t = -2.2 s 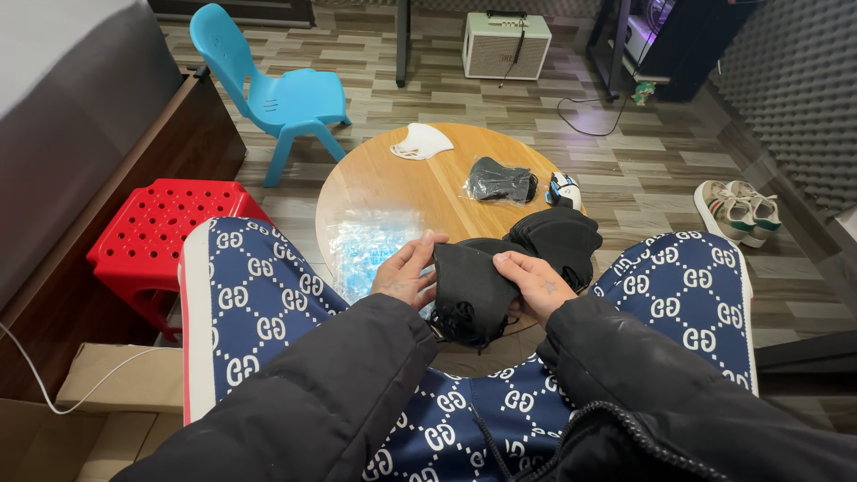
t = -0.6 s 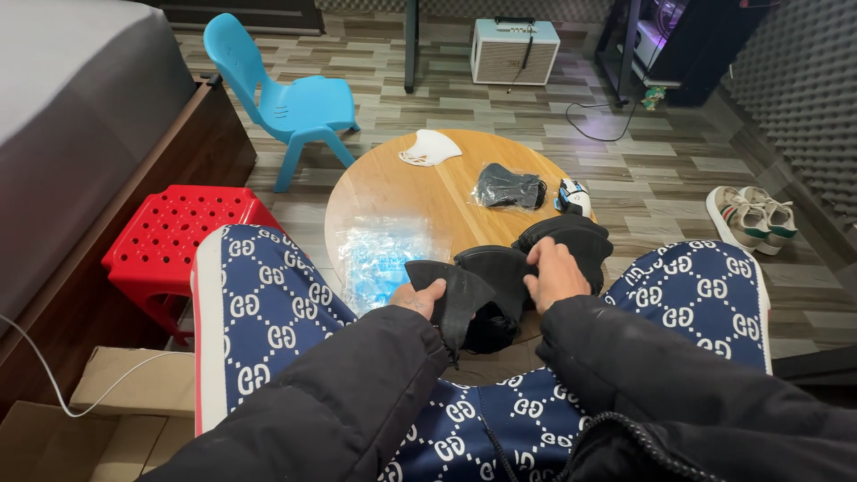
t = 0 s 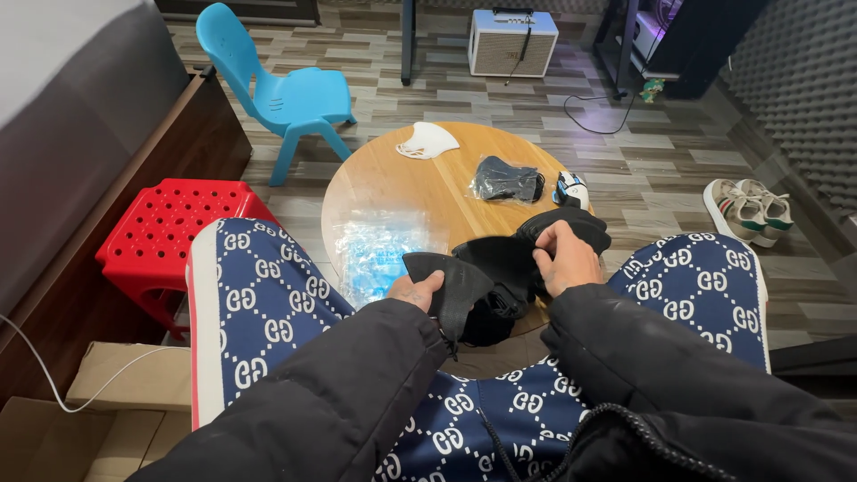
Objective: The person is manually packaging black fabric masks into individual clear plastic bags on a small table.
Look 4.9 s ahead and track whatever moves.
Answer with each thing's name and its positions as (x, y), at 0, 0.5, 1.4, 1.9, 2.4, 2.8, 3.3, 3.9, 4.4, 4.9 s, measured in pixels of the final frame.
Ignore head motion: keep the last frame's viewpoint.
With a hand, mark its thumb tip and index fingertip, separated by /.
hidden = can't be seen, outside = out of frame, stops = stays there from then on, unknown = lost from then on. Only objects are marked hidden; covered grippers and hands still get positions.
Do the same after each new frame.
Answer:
stack of black fabric masks: (450, 288) (429, 266) (468, 289) (473, 290) (477, 291) (464, 287) (448, 285) (450, 288) (441, 280) (458, 292)
black fabric mask: (501, 266) (483, 292) (472, 287) hidden hidden hidden hidden hidden hidden hidden
black fabric mask: hidden hidden hidden hidden hidden hidden (496, 269) (496, 269) (527, 260) (464, 286)
left hand: (437, 270)/(415, 280) (439, 259)/(418, 271) (436, 263)/(424, 268) (479, 243)/(460, 272) (439, 234)/(455, 235) (469, 268)/(449, 277) (441, 267)/(421, 278) (437, 270)/(419, 280) (427, 262)/(412, 272) (446, 261)/(442, 266)
right hand: (538, 257)/(543, 249) (511, 271)/(505, 260) (492, 264)/(499, 267) (492, 260)/(488, 272) (499, 259)/(489, 271) (491, 260)/(484, 270) (514, 273)/(528, 248) (529, 271)/(540, 250) (544, 250)/(542, 243) (493, 271)/(497, 268)

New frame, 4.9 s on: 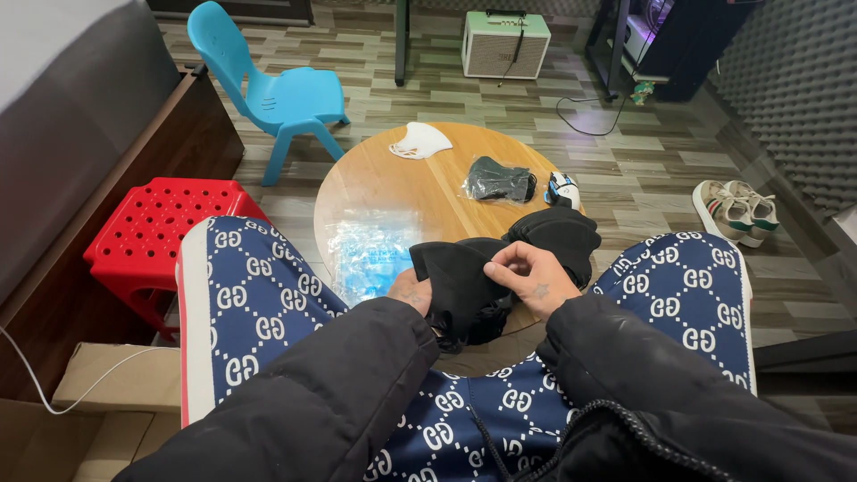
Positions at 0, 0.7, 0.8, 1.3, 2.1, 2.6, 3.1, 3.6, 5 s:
stack of black fabric masks: (453, 291) (466, 290) (468, 290) (471, 288) (454, 284) (454, 284) (454, 283) (437, 273) (467, 285)
left hand: (441, 259)/(437, 264) (476, 249)/(454, 264) (472, 251)/(450, 263) (432, 234)/(445, 232) (443, 265)/(420, 269) (447, 268)/(426, 269) (446, 264)/(426, 267) (431, 256)/(416, 261) (428, 231)/(440, 227)
right hand: (488, 269)/(492, 267) (490, 262)/(491, 253) (488, 263)/(482, 266) (493, 262)/(478, 265) (506, 264)/(511, 258) (510, 280)/(529, 251) (530, 255)/(536, 251) (514, 251)/(508, 242) (489, 256)/(479, 272)

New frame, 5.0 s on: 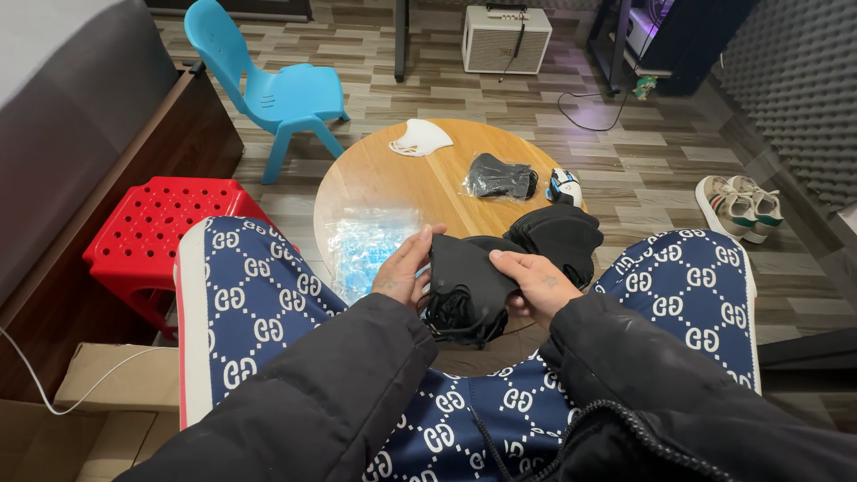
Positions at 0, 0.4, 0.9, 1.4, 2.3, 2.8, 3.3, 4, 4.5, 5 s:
stack of black fabric masks: (469, 284) (469, 284) (443, 282) (445, 282) (436, 274) (458, 289) (468, 284) stops
black fabric mask: hidden hidden (491, 265) (491, 265) (518, 269) (463, 283) (469, 282) hidden hidden hidden
left hand: (429, 229)/(441, 225) (456, 236)/(461, 244) (435, 262)/(409, 272) (430, 267)/(410, 275) (425, 254)/(408, 263) (448, 264)/(442, 267) (466, 244)/(454, 262) (422, 224)/(442, 225) (439, 234)/(445, 250) (462, 266)/(450, 278)
right hand: (491, 255)/(481, 270) (490, 253)/(482, 262) (513, 268)/(519, 260) (510, 279)/(530, 253) (540, 246)/(536, 244) (493, 267)/(500, 267) (488, 266)/(497, 261) (497, 250)/(486, 261) (500, 247)/(489, 260) (494, 241)/(487, 269)

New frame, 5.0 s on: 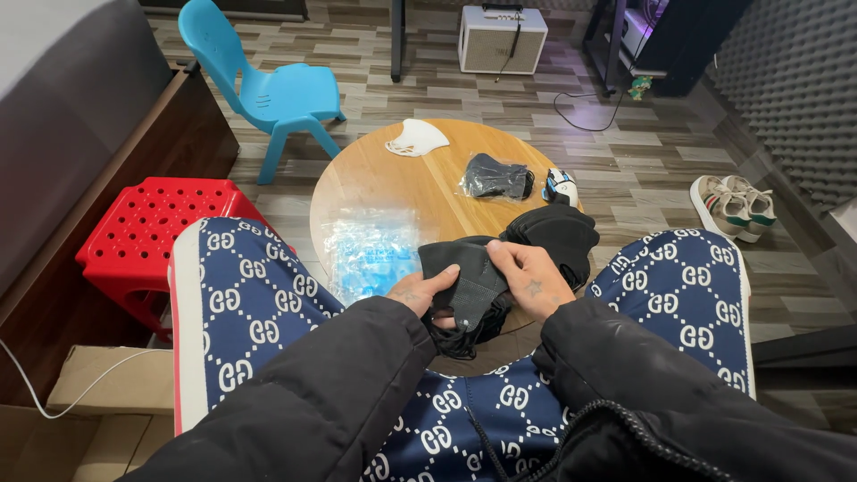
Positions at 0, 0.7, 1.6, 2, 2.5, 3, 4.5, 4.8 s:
stack of black fabric masks: (465, 288) (450, 280) (433, 272) (447, 281) (461, 286) (464, 287) (444, 280) (440, 280)
black fabric mask: hidden (490, 260) (520, 250) (459, 285) (464, 283) hidden hidden hidden
left hand: (459, 267)/(447, 278) (439, 266)/(419, 273) (425, 252)/(404, 262) (444, 264)/(426, 263) (458, 248)/(439, 264) (453, 234)/(450, 245) (431, 260)/(410, 268) (436, 262)/(413, 269)
right hand: (490, 242)/(484, 270) (504, 276)/(516, 248) (555, 231)/(549, 228) (483, 265)/(479, 256) (486, 263)/(492, 259) (493, 256)/(483, 268) (502, 281)/(513, 247) (507, 279)/(520, 248)

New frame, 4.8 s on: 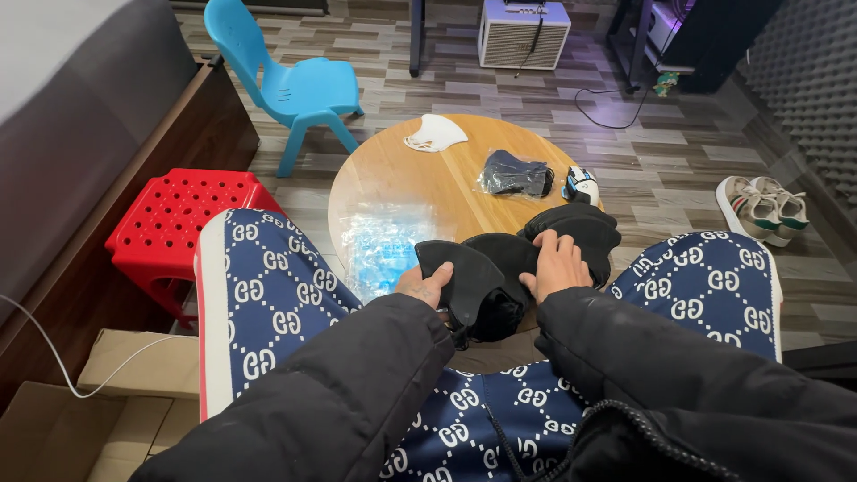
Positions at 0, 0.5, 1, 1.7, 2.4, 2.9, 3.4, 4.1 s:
stack of black fabric masks: (459, 278) (461, 277) (453, 271) (475, 288) (484, 289) (484, 286) (475, 286) (461, 281)
black fabric mask: (503, 261) (511, 259) (530, 261) (480, 282) hidden hidden hidden hidden
left hand: (456, 261)/(431, 266) (453, 258)/(429, 264) (440, 248)/(423, 257) (483, 266)/(466, 261) (503, 247)/(473, 263) (451, 232)/(462, 230) (478, 266)/(457, 275) (458, 261)/(431, 268)
right hand: (525, 279)/(540, 248) (541, 249)/(542, 240) (550, 250)/(543, 243) (502, 269)/(509, 268) (508, 261)/(502, 273) (510, 259)/(499, 272) (504, 254)/(495, 261) (507, 275)/(510, 273)

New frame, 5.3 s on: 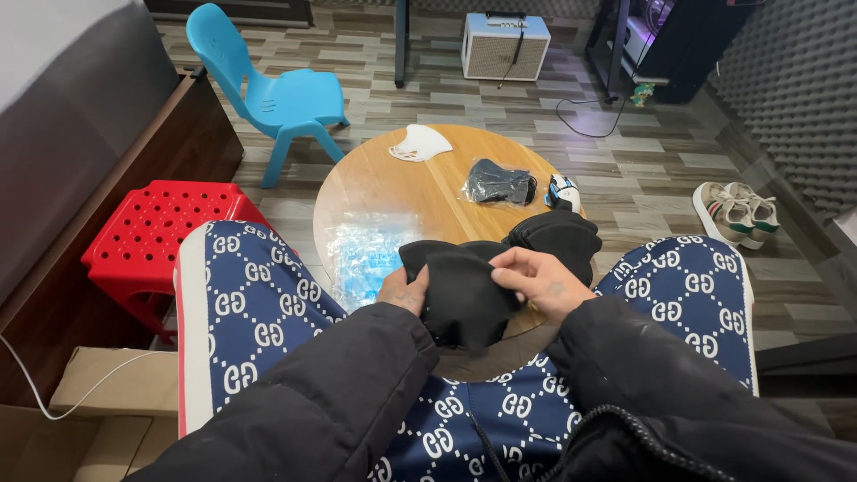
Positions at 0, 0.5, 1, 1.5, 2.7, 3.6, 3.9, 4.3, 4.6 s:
stack of black fabric masks: (428, 270) (462, 293) (470, 289) (474, 289) (450, 287) (449, 287) (444, 283) (431, 276) (452, 290)
black fabric mask: hidden hidden hidden hidden (488, 263) (493, 262) (500, 255) (504, 287) (465, 286)
left hand: (429, 260)/(412, 265) (467, 260)/(449, 262) (480, 257)/(458, 263) (437, 238)/(449, 234) (442, 267)/(413, 275) (442, 266)/(415, 274) (439, 261)/(412, 272) (431, 254)/(407, 266) (458, 265)/(436, 265)
right hand: (498, 276)/(492, 268) (489, 269)/(497, 271) (492, 257)/(492, 254) (497, 260)/(488, 273) (504, 285)/(499, 280) (523, 266)/(526, 250) (530, 248)/(533, 245) (529, 264)/(524, 258) (500, 272)/(502, 265)

